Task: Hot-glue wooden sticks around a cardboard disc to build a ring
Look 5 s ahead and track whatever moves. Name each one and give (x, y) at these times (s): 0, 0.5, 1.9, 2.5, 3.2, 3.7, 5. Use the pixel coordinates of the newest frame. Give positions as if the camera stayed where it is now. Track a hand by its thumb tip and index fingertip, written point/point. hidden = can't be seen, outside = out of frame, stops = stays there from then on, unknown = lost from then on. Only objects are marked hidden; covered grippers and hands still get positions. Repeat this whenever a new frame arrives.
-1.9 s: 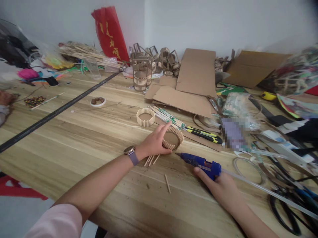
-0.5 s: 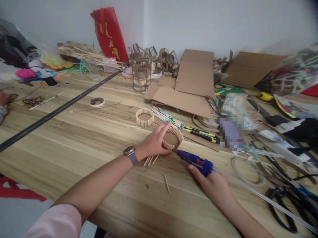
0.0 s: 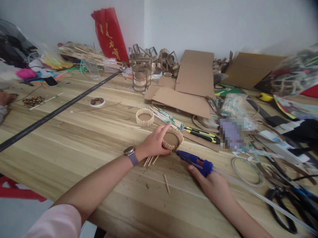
blue hot glue gun: (197, 163) (197, 163) (206, 170) (199, 173) stops
short wooden stick: (166, 184) (166, 184) (166, 184) (173, 170) (181, 153) (188, 143) (182, 138)
right hand: (190, 165)/(190, 164) (190, 164)/(189, 164) (208, 169)/(209, 185) (170, 184)/(164, 187) (182, 158)/(179, 161) (179, 142)/(177, 146) (176, 147)/(174, 147)

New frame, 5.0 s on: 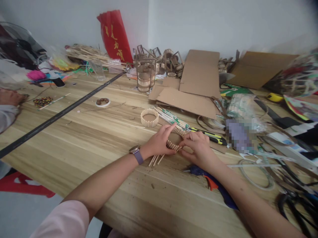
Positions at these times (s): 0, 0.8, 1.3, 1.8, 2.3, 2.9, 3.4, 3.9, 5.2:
blue hot glue gun: (207, 176) (207, 176) (207, 176) (209, 175) (222, 177) (218, 164) (206, 163) stops
right hand: (181, 148)/(179, 148) (180, 147)/(181, 147) (212, 168)/(219, 178) (215, 188)/(219, 189) (233, 186)/(219, 184) (205, 166)/(204, 169) (197, 164)/(194, 161) stops

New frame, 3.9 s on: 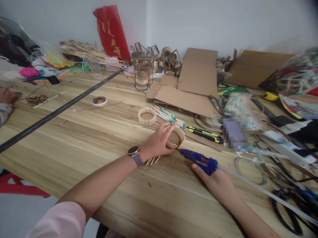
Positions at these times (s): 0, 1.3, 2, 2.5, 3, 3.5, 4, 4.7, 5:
blue hot glue gun: (201, 161) (201, 161) (200, 161) (203, 171) (196, 171) stops
short wooden stick: (157, 160) (157, 160) (157, 160) (157, 160) (157, 160) (174, 150) (192, 139) (185, 140) (183, 142)
right hand: (193, 163)/(191, 160) (192, 163)/(191, 161) (192, 163)/(191, 164) (203, 173)/(202, 186) (167, 168)/(165, 172) (152, 166)/(152, 167) (185, 140)/(183, 144) (177, 142)/(177, 145) (178, 143)/(177, 145)

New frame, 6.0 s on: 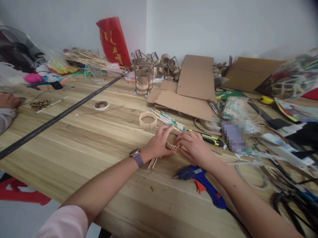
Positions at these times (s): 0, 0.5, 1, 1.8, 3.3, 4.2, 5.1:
blue hot glue gun: (197, 175) (197, 175) (197, 175) (197, 175) (283, 185) (288, 186) (288, 186)
ring of sticks on a cardboard disc: (148, 120) (148, 120) (148, 120) (148, 120) (148, 120) (151, 120) (156, 132)
left hand: (175, 154)/(175, 125) (174, 154)/(174, 125) (174, 153)/(175, 126) (155, 130)/(161, 131) (153, 156)/(155, 141) (148, 128)/(150, 124) (165, 148)/(170, 130)
right hand: (179, 146)/(177, 148) (179, 147)/(177, 148) (179, 147)/(177, 148) (205, 193)/(204, 182) (281, 190)/(293, 198) (178, 152)/(176, 136) (191, 152)/(183, 144)

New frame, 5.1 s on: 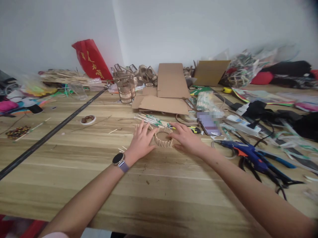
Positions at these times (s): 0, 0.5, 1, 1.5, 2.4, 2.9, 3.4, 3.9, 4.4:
ring of sticks on a cardboard disc: (163, 138) (164, 138) (166, 138) (173, 136) stops
thin brown cardboard strip: hidden hidden hidden hidden hidden (194, 113) (189, 116) (185, 119) hidden
left hand: (154, 145)/(156, 128) (158, 148)/(165, 124) (162, 145)/(167, 123) (171, 144)/(173, 125) (156, 163)/(160, 147) (158, 161)/(161, 150) (162, 163)/(164, 156) (162, 165)/(165, 159) (162, 168)/(166, 162)
right hand: (177, 144)/(169, 138) (174, 144)/(168, 145) (176, 143)/(171, 143) (183, 143)/(177, 139) (192, 109)/(193, 106) (194, 112)/(195, 109) unknown

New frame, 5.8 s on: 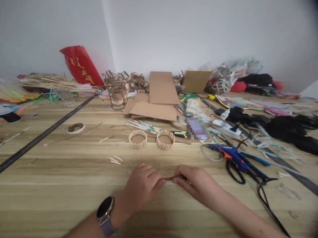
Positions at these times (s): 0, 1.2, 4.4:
thin brown cardboard strip: (168, 178) (186, 177) (176, 178)
left hand: (165, 178)/(159, 184) (154, 180)/(166, 183) (155, 189)/(162, 179)
right hand: (174, 177)/(178, 183) (209, 173)/(220, 177) unknown

